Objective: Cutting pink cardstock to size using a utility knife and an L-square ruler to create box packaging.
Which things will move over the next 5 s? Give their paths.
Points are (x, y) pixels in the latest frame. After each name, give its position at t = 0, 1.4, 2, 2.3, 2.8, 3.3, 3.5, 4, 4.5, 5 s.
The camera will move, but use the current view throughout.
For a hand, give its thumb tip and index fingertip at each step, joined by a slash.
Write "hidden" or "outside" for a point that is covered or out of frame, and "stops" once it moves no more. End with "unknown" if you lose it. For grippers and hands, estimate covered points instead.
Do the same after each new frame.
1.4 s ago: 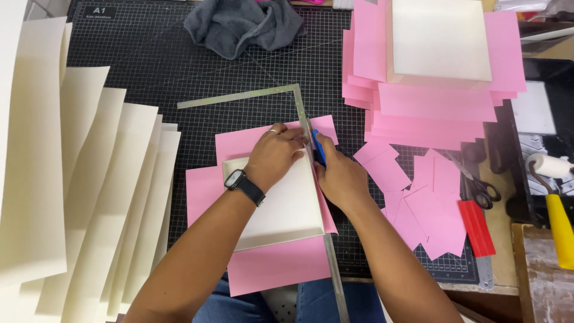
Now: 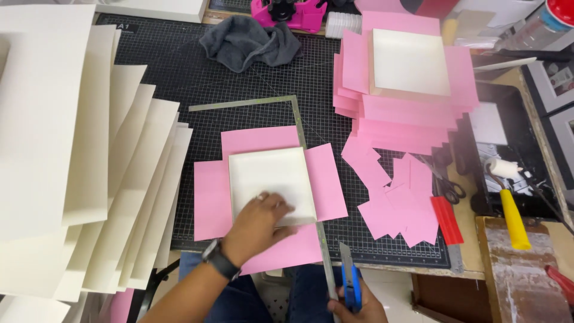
white box tray on pink cardstock: (271, 188) (425, 62) stops
white box tray on white cardstock: hidden hidden outside (215, 86) (262, 202) (274, 173) (274, 172) (279, 169) stops
metal L-square ruler: (309, 175) hidden (331, 173) (351, 232) (335, 163) (316, 176) (317, 174) stops
blue utility knife: (350, 280) hidden (377, 264) (383, 260) (392, 244) (363, 265) (359, 266) (356, 269) (366, 257) (335, 239)
left hand: (295, 230)/(292, 210) (426, 90)/(439, 59) outside (227, 180)/(239, 151) (251, 245)/(267, 237) (284, 211)/(287, 202) (299, 180)/(317, 174) (313, 174)/(318, 178) (312, 174)/(316, 180) (309, 173)/(312, 181)

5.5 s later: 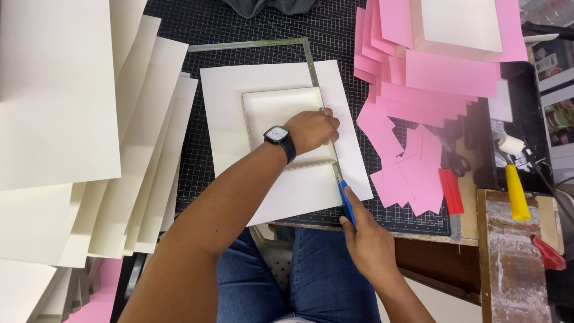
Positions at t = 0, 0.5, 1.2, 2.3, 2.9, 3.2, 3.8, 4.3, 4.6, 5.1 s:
white box tray on white cardstock: (286, 127) (287, 126) (286, 125) (292, 130) (317, 125) stops
metal L-square ruler: (326, 133) (326, 131) (327, 130) (335, 133) (265, 136) (271, 135) stops
blue utility knife: (347, 202) (347, 201) (349, 214) (394, 222) (301, 227) (303, 228) (305, 234) (292, 209) (288, 206) (285, 204)
left hand: (319, 135)/(324, 142) (321, 134)/(325, 141) (318, 134)/(323, 143) (263, 169)/(258, 144) (267, 159)/(262, 140) (274, 170)/(270, 139) (278, 178)/(270, 139) stops
right hand: (343, 220)/(349, 188) (343, 220)/(349, 189) (350, 239)/(351, 205) (377, 251)/(374, 215) (281, 256)/(287, 226) (283, 255)/(290, 228) (295, 253)/(303, 234) (286, 232)/(295, 198) (284, 230)/(292, 196) (283, 230)/(290, 196)

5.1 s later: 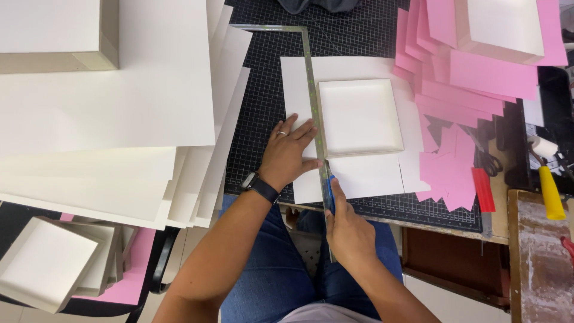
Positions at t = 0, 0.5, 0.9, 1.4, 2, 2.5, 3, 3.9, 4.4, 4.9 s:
white box tray on white cardstock: (361, 117) (361, 117) (361, 117) (353, 121) (308, 115) (308, 116) (310, 115) (330, 119) stops
metal L-square ruler: (317, 123) (318, 122) (317, 126) (376, 120) (395, 119) (396, 114) (391, 120) (369, 126) (375, 125) (377, 127)
blue utility knife: (330, 189) (338, 232) (348, 228) (444, 216) (439, 217) (440, 213) (430, 216) (397, 228) (394, 226) (401, 197)
left hand: (322, 164)/(315, 129) (322, 164)/(315, 129) (311, 147)/(312, 126) (335, 161)/(346, 156) (341, 151)/(345, 126) (338, 150)/(347, 127) (351, 143)/(350, 118) (360, 162)/(376, 153) (379, 176)/(381, 164) (381, 178)/(377, 165)
right hand: (327, 214)/(335, 181) (340, 264)/(344, 226) (326, 251)/(339, 238) (413, 239)/(410, 200) (416, 234)/(416, 206) (419, 230)/(417, 203) (408, 235)/(407, 207) (381, 246)/(382, 218) (381, 244)/(382, 217) (395, 213)/(402, 186)

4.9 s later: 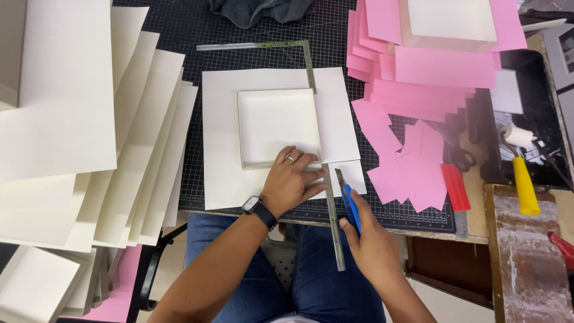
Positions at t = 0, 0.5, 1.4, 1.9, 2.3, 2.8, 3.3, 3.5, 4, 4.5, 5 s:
white box tray on white cardstock: (279, 128) (279, 128) (279, 128) (279, 128) (287, 150) stops
metal L-square ruler: (320, 133) (318, 132) (320, 133) (323, 137) (327, 154) stops
blue utility knife: (350, 203) (339, 198) (345, 234) (400, 225) (366, 246) (356, 247) (377, 236) (395, 173) (382, 132) (337, 105) (331, 105)
small white square paper offcut: hidden (348, 180) (348, 180) (392, 178) stops
left hand: (328, 185)/(325, 172) (327, 185)/(322, 173) (327, 187)/(324, 173) (328, 190)/(325, 176) (328, 182)/(329, 174) (313, 115)/(317, 103) (313, 116)/(322, 105) (312, 116)/(321, 106) (314, 116)/(319, 108) stops
right hand: (343, 220)/(352, 191) (334, 215)/(342, 185) (344, 259)/(349, 226) (387, 240)/(418, 216) (341, 262)/(351, 255) (340, 258)/(344, 236) (361, 245)/(362, 233) (379, 184)/(377, 177) (361, 137)/(364, 132) (335, 122)/(340, 92) (329, 122)/(334, 92)

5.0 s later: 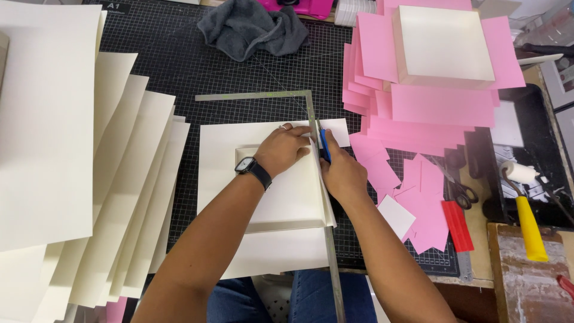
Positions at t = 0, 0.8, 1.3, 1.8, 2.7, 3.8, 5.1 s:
white box tray on white cardstock: (280, 188) (280, 188) (280, 188) (266, 191) (279, 166) (281, 163) (275, 174)
metal L-square ruler: (323, 186) (323, 187) (322, 188) (331, 184) (324, 182) (324, 173) (326, 176)
blue utility knife: (324, 144) (340, 192) (393, 206) (380, 272) (366, 275) (342, 246) (392, 273)
small white square paper offcut: (335, 132) (335, 132) (374, 164) stops
left hand: (307, 151)/(311, 144) (309, 150)/(315, 142) (307, 149)/(314, 139) (259, 249)/(271, 236) (314, 173)/(331, 164) (321, 181)/(321, 189) (264, 193)/(267, 163)
right hand: (322, 162)/(327, 130) (336, 205)/(337, 168) (378, 224)/(404, 197) (355, 295)/(363, 272) (349, 293)/(355, 264) (337, 263)/(343, 228) (370, 299)/(377, 273)

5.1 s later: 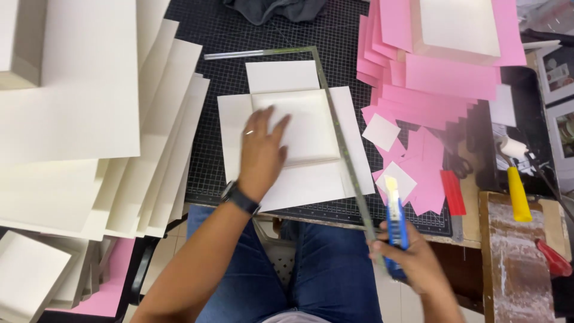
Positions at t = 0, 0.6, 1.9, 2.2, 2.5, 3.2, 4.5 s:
white box tray on white cardstock: (294, 128) (316, 124) (317, 124) (317, 124) (317, 124) (317, 124) (271, 133)
metal L-square ruler: (339, 136) (279, 122) (276, 136) (275, 137) (275, 135) (276, 137) (349, 136)
blue utility knife: (396, 224) (325, 187) (295, 200) (293, 201) (289, 198) (315, 231) (391, 226)
left hand: (282, 147)/(288, 116) (284, 147)/(276, 120) (281, 173)/(275, 140) (280, 173)/(274, 141) (280, 173)/(275, 140) (282, 172)/(277, 139) (301, 171)/(303, 151)
right hand: (375, 246)/(381, 226) (305, 220)/(306, 190) (290, 221)/(299, 191) (289, 222)/(297, 191) (287, 219)/(294, 188) (299, 251)/(306, 243) (371, 242)/(372, 216)

